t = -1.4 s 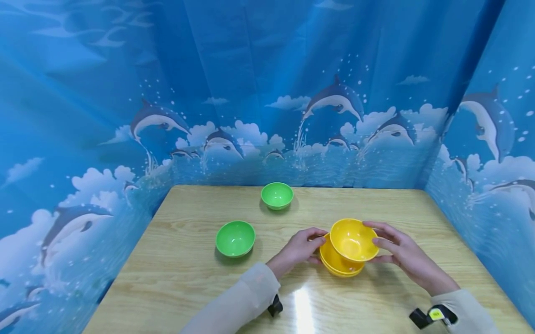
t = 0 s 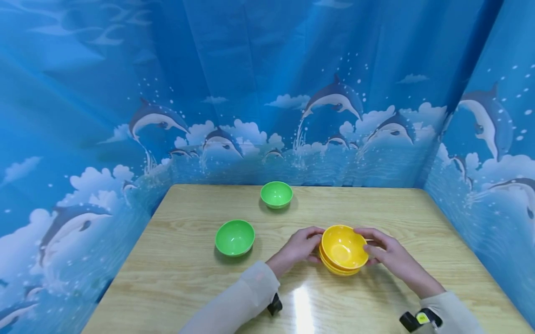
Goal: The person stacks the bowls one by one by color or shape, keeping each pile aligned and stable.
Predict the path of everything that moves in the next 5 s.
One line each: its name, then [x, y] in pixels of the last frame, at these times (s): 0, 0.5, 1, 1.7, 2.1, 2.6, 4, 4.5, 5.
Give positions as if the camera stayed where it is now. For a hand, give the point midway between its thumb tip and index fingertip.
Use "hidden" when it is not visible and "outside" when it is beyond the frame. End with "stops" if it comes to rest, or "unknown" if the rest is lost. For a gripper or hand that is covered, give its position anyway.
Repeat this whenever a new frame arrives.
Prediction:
left hand: [326, 234] [324, 234] [325, 232] [324, 232] [318, 227] [301, 217] [253, 202] [239, 206] [232, 211]
right hand: [357, 237] [357, 240] [355, 239] [354, 237] [354, 233] [348, 227] [318, 196] [307, 192] [299, 188]

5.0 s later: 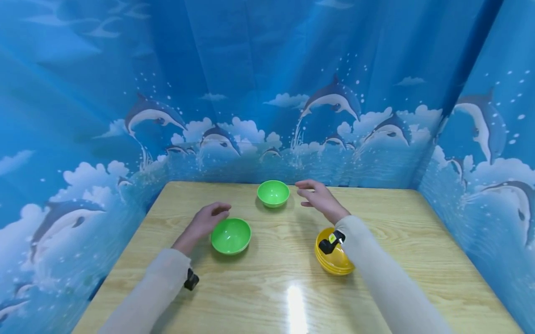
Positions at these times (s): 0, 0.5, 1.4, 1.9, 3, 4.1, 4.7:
green bowl: [231, 237] [231, 237] [231, 236] [235, 240] [246, 254] [249, 259] [249, 259]
left hand: [229, 209] [227, 216] [226, 222] [229, 224] [242, 236] [244, 240] [244, 241]
right hand: [296, 187] [289, 186] [280, 187] [283, 188] [281, 189] [281, 191] [276, 191]

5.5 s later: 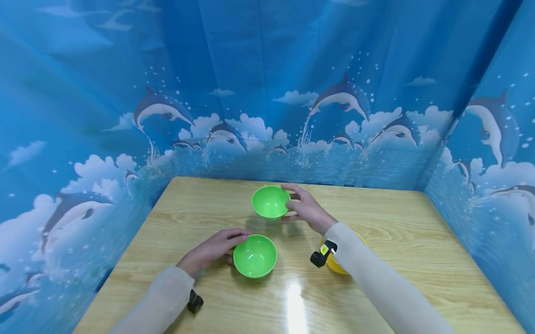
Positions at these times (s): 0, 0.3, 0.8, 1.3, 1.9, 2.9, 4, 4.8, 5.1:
green bowl: [255, 256] [255, 256] [255, 259] [255, 266] [254, 271] stops
green bowl: [271, 202] [269, 210] [264, 225] [260, 239] [259, 246] [257, 250] stops
right hand: [283, 196] [281, 202] [276, 215] [272, 225] [270, 231] [268, 237] [266, 236] [266, 240] [267, 241]

